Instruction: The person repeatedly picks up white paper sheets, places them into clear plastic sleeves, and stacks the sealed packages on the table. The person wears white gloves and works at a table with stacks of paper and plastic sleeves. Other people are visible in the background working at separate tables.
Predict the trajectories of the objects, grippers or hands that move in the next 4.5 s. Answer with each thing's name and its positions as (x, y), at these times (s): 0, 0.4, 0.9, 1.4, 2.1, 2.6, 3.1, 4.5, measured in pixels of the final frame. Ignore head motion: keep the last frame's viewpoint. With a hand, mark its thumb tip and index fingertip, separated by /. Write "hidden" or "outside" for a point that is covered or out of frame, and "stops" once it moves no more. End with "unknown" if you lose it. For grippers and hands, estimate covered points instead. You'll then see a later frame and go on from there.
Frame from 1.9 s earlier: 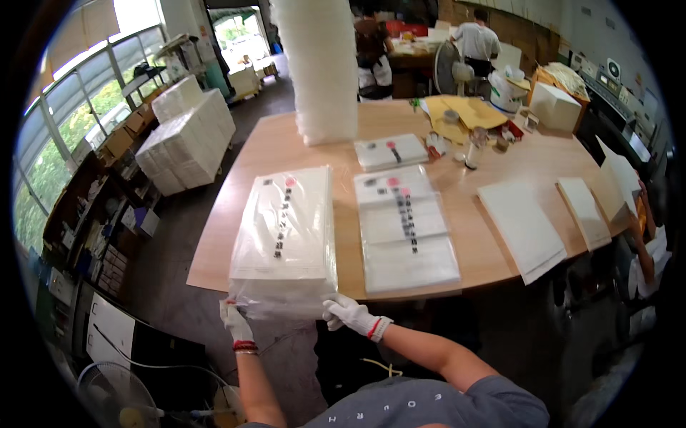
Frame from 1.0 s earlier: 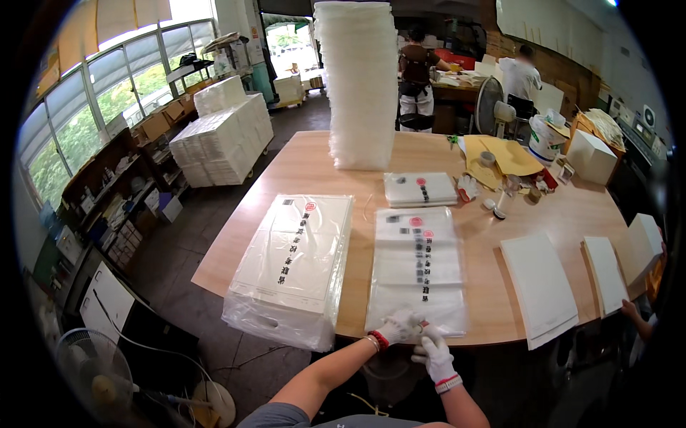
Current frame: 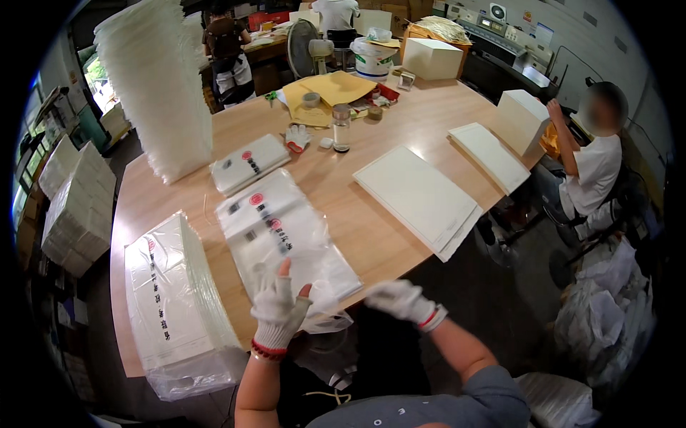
clear printed plastic sleeve: (292, 251) (301, 263) (292, 259) (292, 259) (316, 253) (313, 248) (323, 306) (170, 287)
white paper sheets: (416, 197) (418, 196) (414, 270) (394, 283) (373, 303) (333, 298) (332, 336) (166, 287)
left hand: (299, 290)/(286, 261) (335, 345)/(337, 328) (387, 305)/(388, 293) (386, 338)/(379, 313) (352, 277)/(352, 257) (305, 292)/(304, 277) (295, 370)/(296, 362) (164, 374)/(163, 373)
right hand: (373, 304)/(368, 297) (438, 246)/(441, 227) (433, 296)/(427, 294) (387, 300)/(384, 291) (396, 321)/(393, 311) (364, 265)/(368, 245) (389, 343)/(388, 313) (235, 356)/(233, 355)

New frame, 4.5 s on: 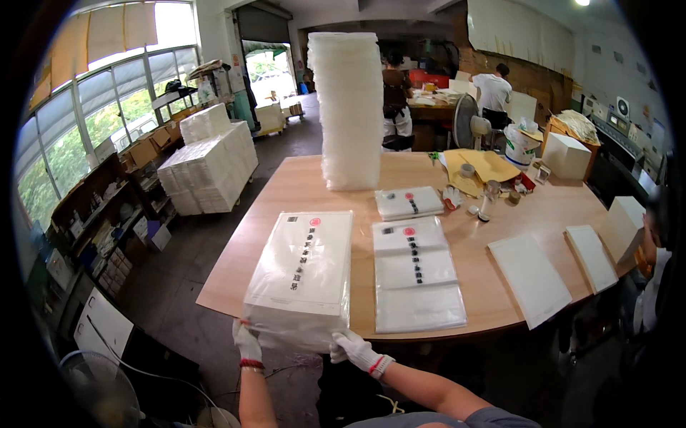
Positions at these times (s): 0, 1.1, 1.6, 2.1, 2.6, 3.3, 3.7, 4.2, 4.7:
white paper sheets: (530, 277) (530, 277) (530, 277) (530, 277) (533, 274) (484, 321) (500, 319) (473, 346) (454, 316)
left hand: (248, 323)/(248, 321) (411, 283)/(410, 288) (437, 259)/(435, 250) (419, 308)/(418, 279) (486, 357)/(490, 350) (463, 372)/(466, 348) (448, 329)/(447, 316) (437, 270)/(439, 264) (475, 317)/(477, 308)
right hand: (339, 335)/(332, 336) (434, 295)/(430, 294) (425, 289)/(427, 281) (517, 329)/(525, 315) (531, 314)/(533, 312) (471, 347)/(469, 342) (496, 344)/(499, 336) (490, 373)/(491, 364) (460, 333)/(468, 332)

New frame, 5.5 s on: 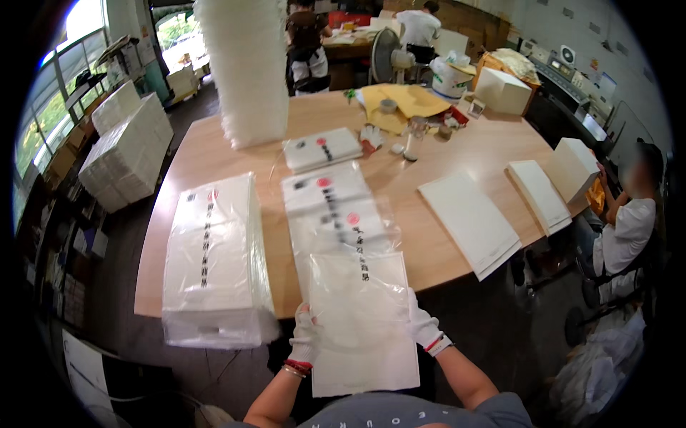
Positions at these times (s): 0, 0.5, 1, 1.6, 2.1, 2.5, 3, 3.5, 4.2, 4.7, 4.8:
clear printed plastic sleeve: (359, 273) (359, 317) (361, 312) (216, 234) (210, 244) stops
white paper sheets: (362, 323) (360, 330) (360, 310) (215, 229) (210, 242) stops
clear printed plastic sleeve: (336, 219) (336, 219) (336, 219) (336, 219) (336, 219) (337, 231) (335, 231) (338, 242) (341, 253) stops
white paper sheets: (469, 219) (469, 219) (469, 219) (469, 219) (469, 219) (469, 219) (469, 219) (469, 219) (469, 219) (460, 267) (450, 281)
left hand: (314, 316)/(310, 304) (323, 376)/(321, 370) (321, 380)/(323, 382) (175, 320)/(183, 320) (273, 348)/(274, 345) (353, 265)/(349, 265) (316, 238)/(318, 239) (350, 235)/(348, 222) (347, 300)/(344, 280) (433, 292)/(436, 289) (423, 304)/(424, 295)
right hand: (399, 317)/(415, 288) (411, 369)/(422, 345) (429, 377)/(425, 361) (286, 318)/(278, 313) (332, 340)/(326, 341) (377, 334)/(370, 333) (371, 265)/(368, 265) (347, 272)/(347, 262) (475, 270)/(482, 251) (443, 310)/(446, 305) (449, 318)/(451, 310)

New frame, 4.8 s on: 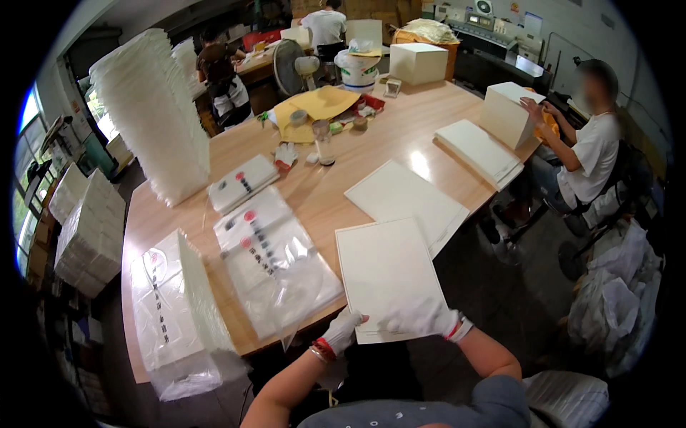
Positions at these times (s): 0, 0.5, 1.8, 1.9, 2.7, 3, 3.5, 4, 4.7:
clear printed plastic sleeve: (281, 276) (281, 276) (289, 280) (292, 298) (296, 348) (255, 339) (161, 304) stops
white paper sheets: (390, 278) (367, 294) (314, 329) (310, 338) (294, 346) (254, 334) (160, 303) stops
clear printed plastic sleeve: hidden hidden (237, 268) (237, 268) (237, 268) (237, 268) (237, 268) (247, 269) (257, 258)
left hand: (368, 310)/(370, 298) (361, 341)/(354, 312) (273, 328)/(260, 315) (281, 356)/(266, 343) (300, 410)/(301, 408) (257, 415)/(255, 417) (178, 390)/(176, 388) (297, 301)/(293, 297) (247, 264)/(251, 267)
right hand: (401, 316)/(401, 307) (373, 310)/(371, 305) (348, 298)/(350, 271) (361, 324)/(360, 294) (408, 366)/(403, 357) (326, 359)/(314, 350) (229, 372)/(232, 374) (337, 358)/(334, 356) (319, 291)/(323, 277)

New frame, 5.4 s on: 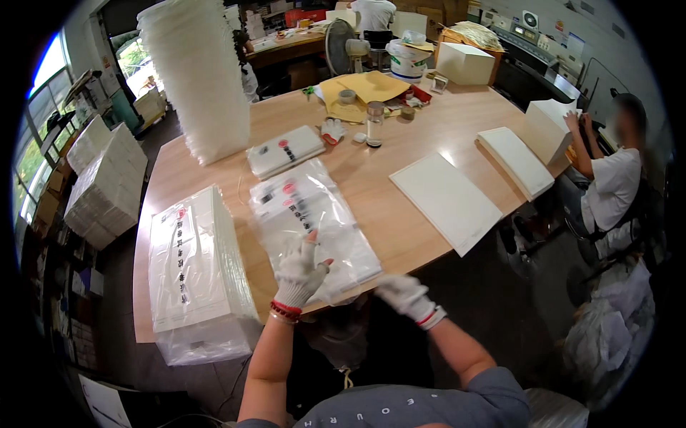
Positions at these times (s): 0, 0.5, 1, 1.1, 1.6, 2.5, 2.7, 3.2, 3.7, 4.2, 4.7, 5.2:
clear printed plastic sleeve: (311, 235) (318, 236) (318, 236) (318, 236) (306, 238) (323, 251) (319, 258) (345, 275) (350, 326) (342, 317) (185, 270) (194, 260)
white paper sheets: (446, 201) (448, 216) (423, 277) (415, 272) (376, 282) (344, 302) (333, 309) (354, 315) (348, 325) (340, 315) (184, 267) (193, 258)
left hand: (326, 261)/(316, 231) (399, 283)/(404, 281) (407, 318)/(397, 295) (407, 328)/(401, 298) (345, 251)/(335, 233) (369, 292)/(370, 275) (333, 300)/(342, 285) (308, 315)/(307, 312) (329, 398)/(331, 388) (342, 388)/(340, 385) (168, 334)/(170, 333) (157, 299)/(160, 302)
right hand: (385, 288)/(384, 277) (446, 262)/(448, 256) (439, 292)/(430, 288) (413, 295)/(411, 288) (405, 309)/(403, 295) (373, 303)/(391, 274) (367, 278)/(381, 251) (390, 302)/(402, 274) (407, 386)/(402, 380) (401, 346)/(393, 338) (245, 329)/(242, 327) (231, 243)/(229, 234)

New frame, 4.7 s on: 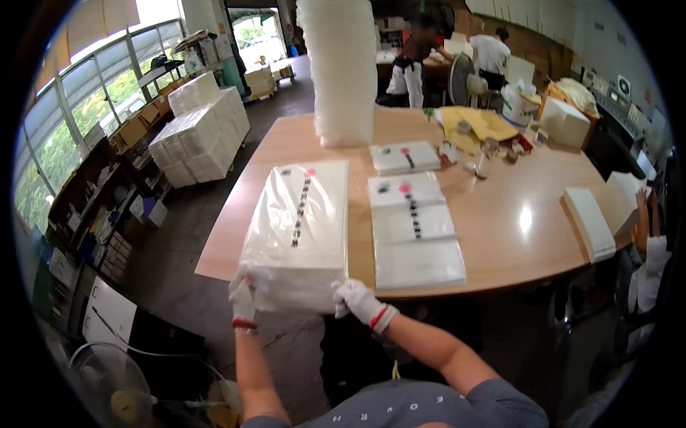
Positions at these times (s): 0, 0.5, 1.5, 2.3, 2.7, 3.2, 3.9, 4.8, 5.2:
thick stack of white paper: (591, 223) (591, 223) (591, 223) (591, 223) (591, 223) (591, 223) (595, 222) (559, 232) (510, 248)
left hand: (248, 275)/(251, 274) (252, 240)/(250, 245) (309, 336)/(305, 319) (467, 299)/(473, 284) (473, 292)/(475, 286) (472, 295)/(480, 283) (470, 297)/(480, 282) (477, 289)/(481, 281) (475, 293)/(481, 281)
right hand: (339, 291)/(334, 289) (347, 215)/(346, 208) (379, 337)/(380, 314) (483, 324)/(485, 322) (480, 323)/(484, 320) (482, 323)/(485, 323) (603, 253)/(604, 252) (587, 229)/(585, 231) (551, 218)/(561, 215)

